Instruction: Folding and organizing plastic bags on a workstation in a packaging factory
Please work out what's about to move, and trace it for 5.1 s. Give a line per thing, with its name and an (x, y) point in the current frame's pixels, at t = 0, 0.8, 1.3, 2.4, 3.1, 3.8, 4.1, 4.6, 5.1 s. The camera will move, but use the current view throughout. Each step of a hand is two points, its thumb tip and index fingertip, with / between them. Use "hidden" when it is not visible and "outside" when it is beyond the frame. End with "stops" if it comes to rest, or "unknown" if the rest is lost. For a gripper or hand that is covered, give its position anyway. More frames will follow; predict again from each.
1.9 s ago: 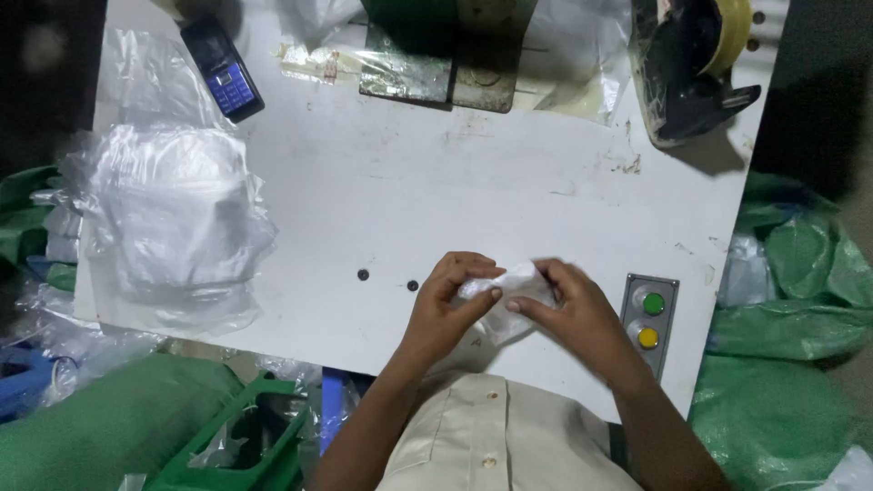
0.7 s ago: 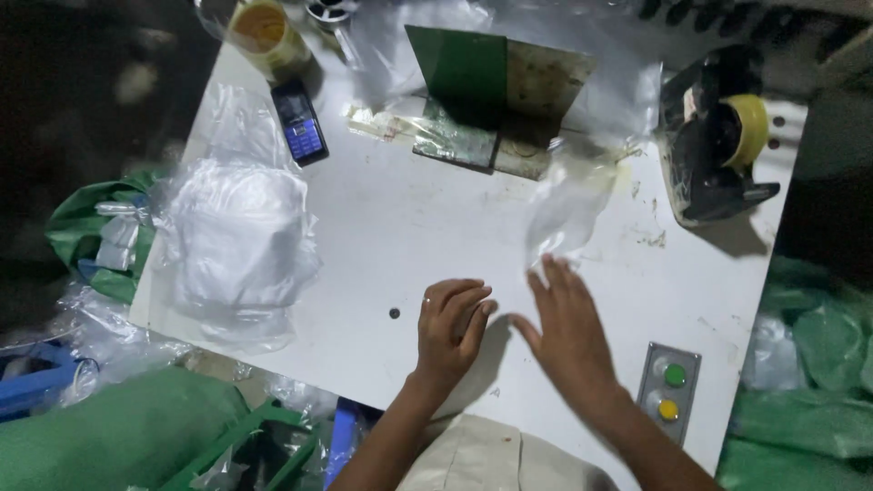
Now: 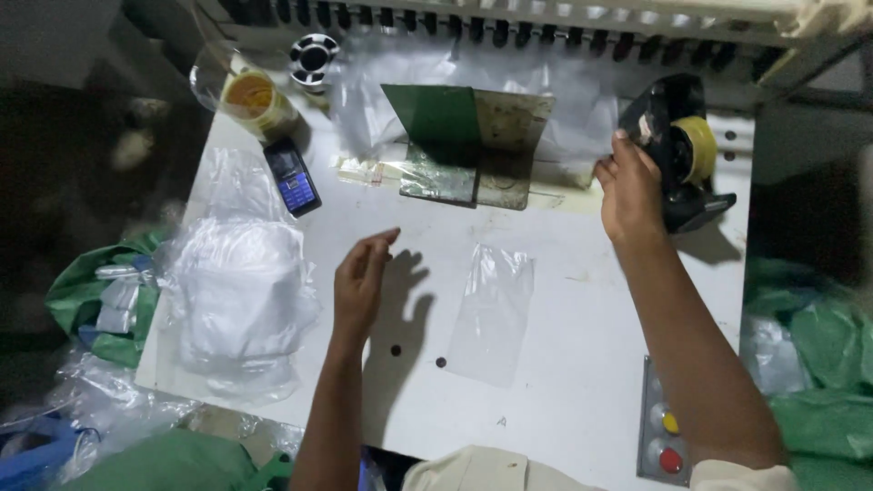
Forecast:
stack of clear plastic bags: (580, 116) (577, 113) (615, 288) (567, 432) (528, 389) (495, 359) (493, 385) (591, 387) (577, 375)
stack of clear plastic bags: (366, 106) (314, 69) (484, 330) (455, 315) stops
single clear plastic bag: hidden hidden hidden hidden hidden hidden (485, 332) (412, 309) (415, 383)
left hand: (382, 241)/(395, 235) (351, 100)/(322, 112) (457, 331)/(408, 275) (530, 470)/(545, 438) (519, 404)/(530, 410) (484, 378)/(506, 391) (451, 376)/(464, 331) (381, 312)/(352, 283) (356, 329)/(345, 332)
right hand: (618, 132)/(617, 132) (570, 159)/(595, 141) (600, 331)/(613, 317) (592, 467)/(579, 387) (530, 417)/(539, 382) (494, 420)/(498, 377) (493, 416)/(496, 401) (569, 397)/(570, 371) (555, 402)/(559, 379)

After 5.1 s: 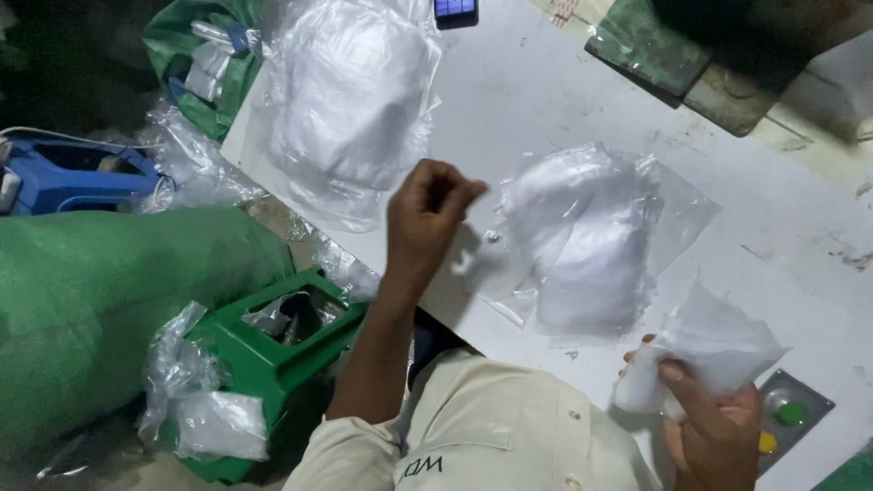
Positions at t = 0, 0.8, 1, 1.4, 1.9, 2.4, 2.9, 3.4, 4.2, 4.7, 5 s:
stack of clear plastic bags: (698, 352) (695, 348) (699, 358) (625, 355) (722, 381) (704, 344) (714, 331) (766, 314) (727, 310) (661, 371) (655, 374)
clear plastic wrapper bag: hidden (378, 140) (383, 151) (557, 303) (694, 342) (696, 328) (714, 331) (766, 314) (727, 310) (661, 371) (655, 374)
left hand: (483, 188)/(465, 186) (356, 144)/(354, 158) (418, 182)/(381, 160) (588, 307)/(571, 307) (706, 308)/(685, 337) (760, 346)/(750, 343) (854, 476)/(779, 460) (757, 352)/(809, 330) (695, 293)/(717, 288) (669, 352)/(660, 335) (658, 339)/(650, 326)
right hand: (664, 368)/(675, 346) (675, 359)/(710, 327) (677, 359)/(708, 333) (619, 358)/(630, 341) (717, 382)/(731, 367) (659, 382)/(670, 352) (688, 397)/(680, 376) (797, 357)/(800, 344) (629, 388)/(663, 351) (676, 380)/(686, 363) (685, 370)/(690, 362)

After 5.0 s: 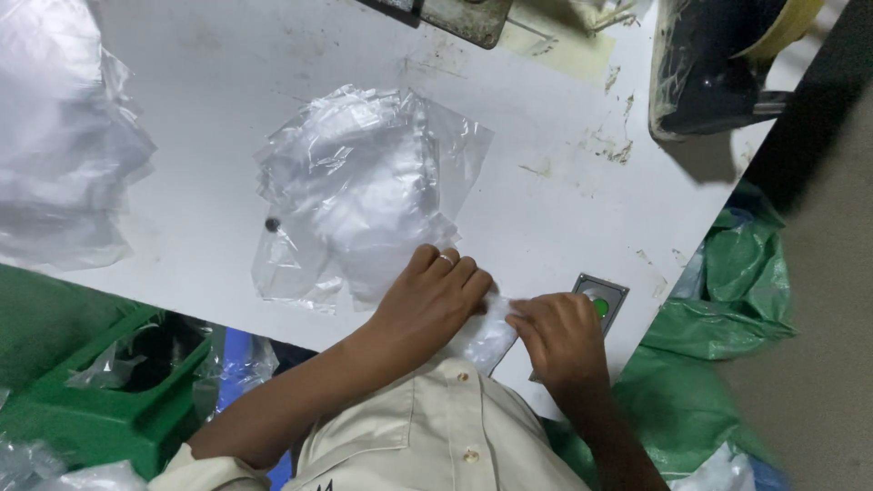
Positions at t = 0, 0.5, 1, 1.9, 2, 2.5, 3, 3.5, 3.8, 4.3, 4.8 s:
single clear plastic bag: (450, 161) (450, 161) (450, 161) (450, 161) (450, 161) (450, 161) (450, 161) (450, 161) (414, 253) hidden hidden
stack of clear plastic bags: (484, 331) (513, 283) (508, 272) (763, 315) hidden hidden hidden hidden hidden hidden hidden
stack of clear plastic bags: (362, 191) (362, 191) (362, 191) (362, 191) (362, 191) (367, 199) (413, 213) (444, 378) (445, 380) (437, 345) (493, 278)
clear plastic wrapper bag: (484, 331) (513, 283) (508, 272) (763, 315) hidden hidden hidden hidden hidden hidden hidden
left hand: (482, 295)/(471, 286) (505, 323)/(496, 323) (517, 306)/(513, 329) (377, 266)/(377, 260) (293, 250)/(287, 251) (422, 351)/(414, 326) (354, 206)/(320, 194) (391, 420)/(406, 406) (348, 420)/(385, 412) (391, 424)/(340, 402) (370, 311)/(339, 243)
right hand: (510, 319)/(513, 309) (816, 133)/(831, 144) (721, 155)/(723, 186) (774, 340)/(828, 396) (815, 372)/(822, 389) (427, 325)/(438, 264) (469, 256)/(476, 247) (459, 279)/(445, 277) (423, 283)/(419, 281) (457, 365)/(450, 330) (472, 306)/(487, 295)

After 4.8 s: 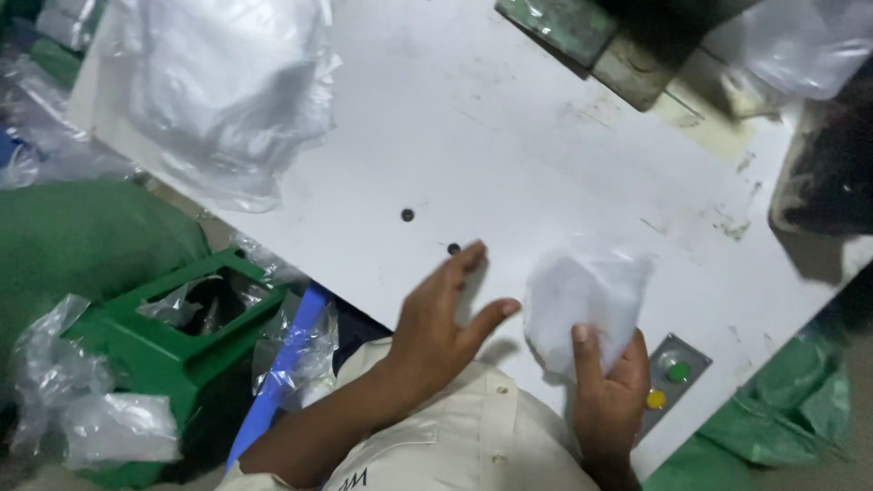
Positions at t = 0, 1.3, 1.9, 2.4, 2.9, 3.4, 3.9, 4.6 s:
stack of clear plastic bags: (587, 311) (597, 300) (558, 287) (527, 266) (548, 267) (598, 256) (555, 264) (524, 315)
clear plastic wrapper bag: hidden (321, 113) (497, 246) (507, 231) (522, 248) (589, 252) (554, 263) (520, 315)
left hand: (515, 306)/(480, 242) (337, 155)/(335, 146) (470, 217)/(478, 243) (538, 258)/(562, 261) (575, 262)/(567, 254) (571, 298)/(573, 272) (553, 256)/(569, 227) (519, 295)/(515, 284)
right hand: (581, 329)/(589, 323) (570, 310)/(599, 272) (536, 295)/(549, 269) (515, 321)/(508, 294) (529, 322)/(543, 281) (645, 290)/(640, 268) (565, 274)/(573, 263) (535, 320)/(549, 289)

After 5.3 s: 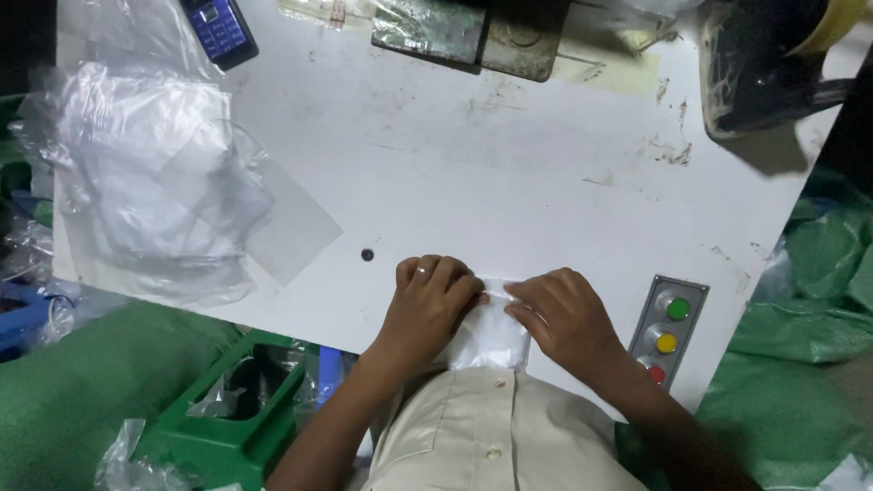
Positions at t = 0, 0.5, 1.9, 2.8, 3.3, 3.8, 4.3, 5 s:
stack of clear plastic bags: (488, 325) (494, 339) (572, 312) hidden hidden hidden hidden hidden
clear plastic wrapper bag: (488, 325) (494, 339) (572, 312) hidden hidden hidden hidden hidden
stack of clear plastic bags: hidden hidden outside outside outside (447, 197) (415, 190) (415, 190)
stack of clear plastic bags: hidden hidden (679, 6) (679, 6) (661, 22) (641, 224) (622, 320) (543, 368)
loose clear plastic bag: hidden hidden hidden hidden hidden hidden (628, 91) (652, 114)
left hand: (479, 299)/(476, 289) (487, 330)/(483, 315) (562, 288)/(544, 275) outside outside (429, 215)/(348, 120) (555, 266)/(581, 269) (526, 416)/(524, 405)
right hand: (509, 308)/(508, 289) (519, 320)/(528, 299) (577, 308)/(584, 286) outside (635, 62)/(688, 31) (627, 264)/(620, 246) (632, 367)/(632, 348) (583, 144)/(596, 141)

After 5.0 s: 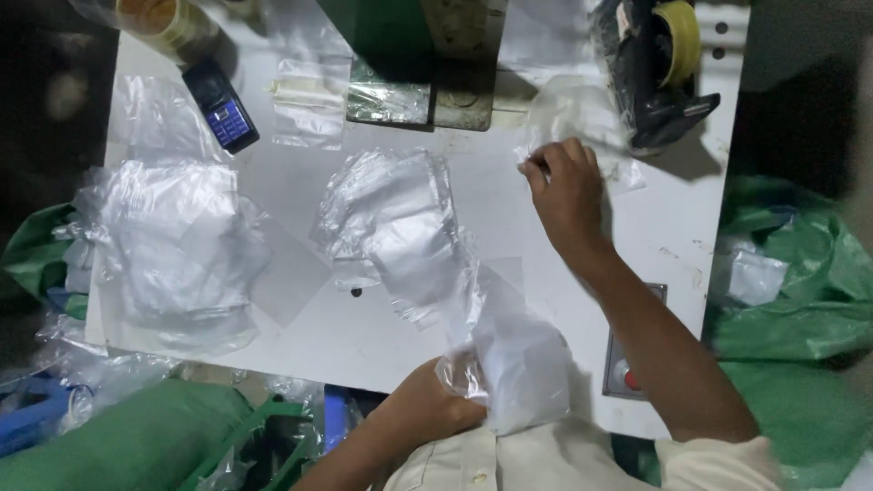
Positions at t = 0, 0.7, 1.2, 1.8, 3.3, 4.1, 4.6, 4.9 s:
clear plastic wrapper bag: (284, 273) (284, 273) (284, 273) (284, 273) (284, 273) (285, 279) (340, 308) (427, 316)
stack of clear plastic bags: (516, 361) (521, 364) (505, 358) (494, 384) (564, 356) (544, 315) (495, 340) (517, 331)
loose clear plastic bag: (573, 136) (524, 270) hidden hidden hidden hidden hidden hidden
thin bunch of clear plastic bags: hidden hidden hidden hidden (417, 265) (458, 292) stops
left hand: (502, 404)/(501, 396) (488, 381)/(442, 407) (476, 380)/(438, 411) (487, 409)/(476, 361) (403, 233)/(371, 206) (284, 276)/(274, 283) (319, 288)/(318, 291) (402, 296)/(416, 278)
right hand: (523, 167)/(534, 164) (598, 300)/(602, 275) (569, 335)/(560, 326) (584, 375)/(511, 343) (561, 368)/(562, 351) (537, 323)/(547, 288) (491, 355)/(487, 308) (513, 339)/(520, 316)

